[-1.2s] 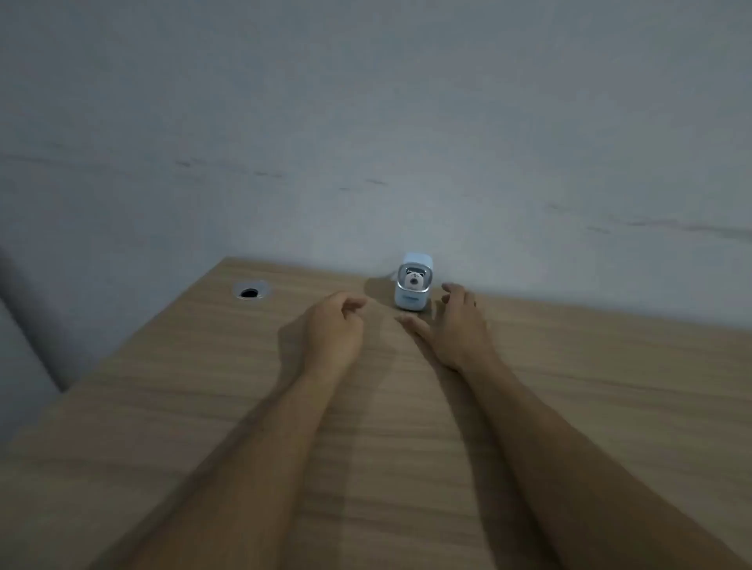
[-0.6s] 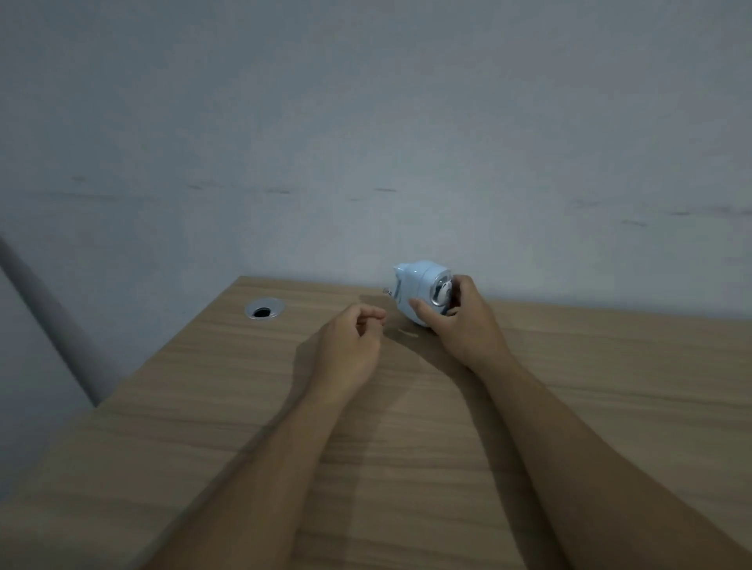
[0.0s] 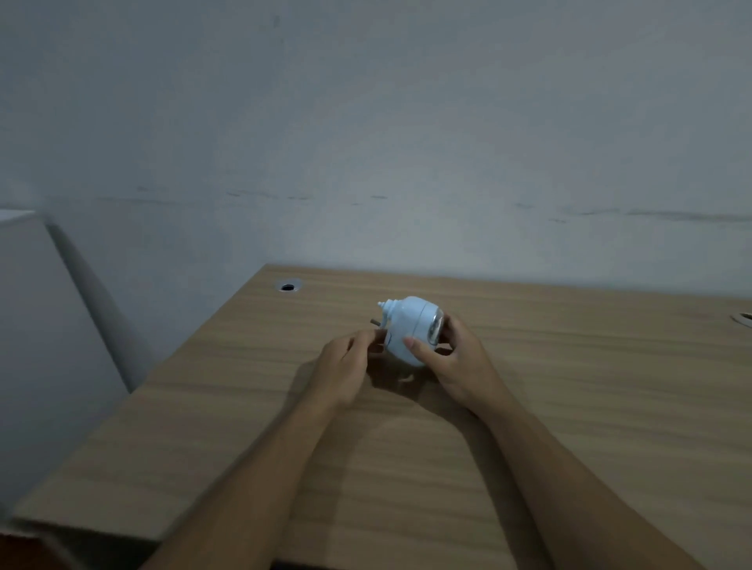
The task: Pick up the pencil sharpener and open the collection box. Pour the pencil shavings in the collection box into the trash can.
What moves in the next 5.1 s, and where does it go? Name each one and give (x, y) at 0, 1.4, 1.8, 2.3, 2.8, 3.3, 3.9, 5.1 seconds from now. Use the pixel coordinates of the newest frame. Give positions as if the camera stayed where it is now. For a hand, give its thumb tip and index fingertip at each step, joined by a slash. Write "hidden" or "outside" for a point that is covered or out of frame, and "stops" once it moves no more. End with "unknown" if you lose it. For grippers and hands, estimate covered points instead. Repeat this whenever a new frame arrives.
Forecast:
light blue pencil sharpener: (412, 329) (388, 382) (406, 373) (403, 393) (383, 405) stops
small translucent blue collection box: hidden (364, 397) (333, 399) (299, 417) (57, 485) outside outside outside
left hand: (373, 326)/(396, 329) (367, 406)/(364, 368) (321, 409)/(319, 369) (282, 443)/(283, 388) (28, 528)/(39, 448) outside outside outside
right hand: (407, 341)/(419, 318) (389, 399)/(392, 357) (396, 393)/(415, 363) (385, 410)/(425, 361) (69, 526)/(94, 445) outside outside outside

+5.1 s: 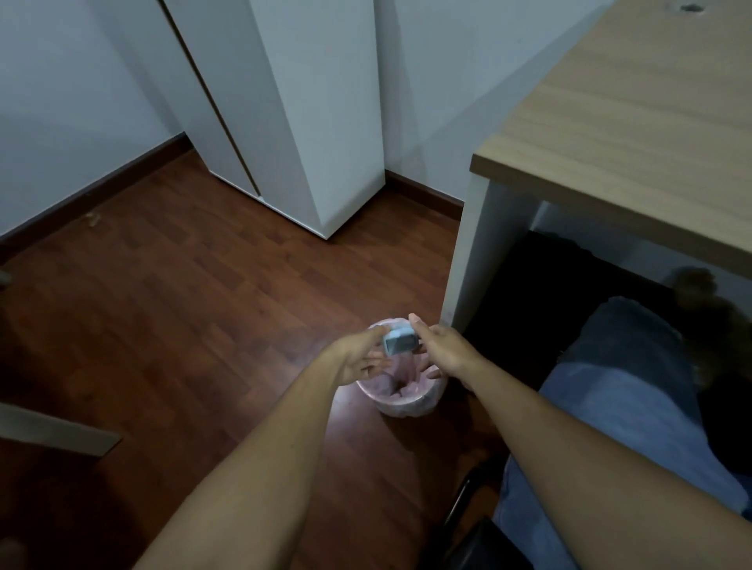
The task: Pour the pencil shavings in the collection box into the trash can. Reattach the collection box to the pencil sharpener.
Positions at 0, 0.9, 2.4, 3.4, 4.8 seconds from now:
small translucent blue collection box: (401, 341) (445, 71) outside outside hidden
left hand: (390, 326)/(394, 340) (422, 94)/(424, 51) outside outside outside
right hand: (412, 316)/(408, 336) (467, 95)/(481, 57) outside outside outside

